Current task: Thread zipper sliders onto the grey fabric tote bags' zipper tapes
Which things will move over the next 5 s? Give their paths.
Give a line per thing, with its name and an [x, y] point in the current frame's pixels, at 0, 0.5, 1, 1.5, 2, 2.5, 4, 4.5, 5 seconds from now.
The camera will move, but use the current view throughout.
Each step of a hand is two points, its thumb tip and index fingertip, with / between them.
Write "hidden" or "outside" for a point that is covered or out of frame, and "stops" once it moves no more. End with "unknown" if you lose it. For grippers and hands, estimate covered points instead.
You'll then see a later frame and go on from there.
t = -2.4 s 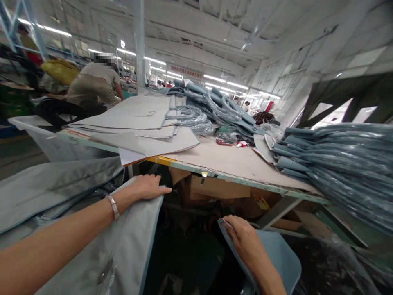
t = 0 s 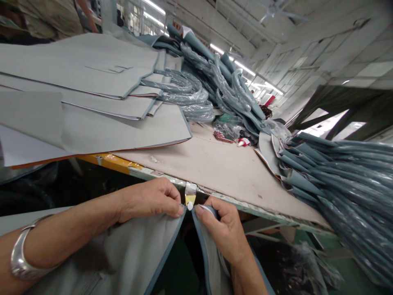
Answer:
grey-backed blue bag panel: [117, 261] [117, 260] [118, 260] [118, 261] [119, 260] [119, 260] [119, 258] [123, 254] [129, 253]
left hand: [183, 213]/[173, 218] [184, 214]/[174, 218] [184, 213]/[173, 218] [183, 214]/[173, 217] [184, 215]/[174, 217] [184, 215]/[174, 217] [186, 211]/[176, 214] [187, 210]/[177, 214] [190, 207]/[176, 214]
right hand: [199, 207]/[205, 222] [199, 209]/[205, 224] [199, 207]/[204, 223] [198, 208]/[204, 223] [199, 209]/[205, 225] [199, 208]/[204, 222] [197, 205]/[201, 219] stops

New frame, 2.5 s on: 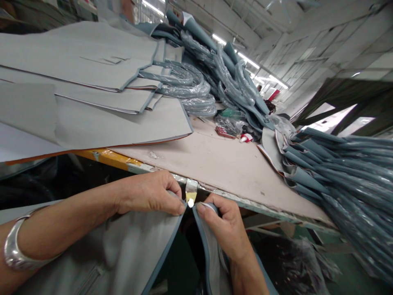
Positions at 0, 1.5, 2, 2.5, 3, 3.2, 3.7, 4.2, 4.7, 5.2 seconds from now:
grey-backed blue bag panel: [117, 258] [118, 256] [121, 252] [127, 252] [130, 251] [130, 253] [127, 253] [129, 250] [128, 251] [134, 245]
grey-backed blue bag panel: [216, 262] [215, 260] [213, 257] [212, 257] [210, 258] [208, 259] [208, 256] [210, 255] [210, 255] [208, 251]
left hand: [184, 213]/[174, 214] [186, 208]/[176, 211] [187, 208]/[178, 211] [191, 204]/[177, 211] [192, 204]/[178, 208] [192, 204]/[179, 209] [191, 210]/[178, 213] [187, 215]/[180, 213] [187, 216]/[182, 215] [191, 204]/[179, 208]
right hand: [200, 205]/[205, 219] [198, 202]/[201, 216] [198, 200]/[199, 214] [198, 200]/[200, 216] [198, 198]/[199, 213] [198, 198]/[196, 214] [196, 201]/[195, 215] [194, 206]/[197, 216] [195, 206]/[198, 217] [195, 199]/[197, 213]

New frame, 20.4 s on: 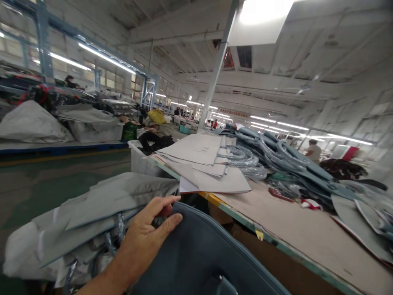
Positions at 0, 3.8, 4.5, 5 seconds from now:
grey-backed blue bag panel: [203, 258] outside outside outside

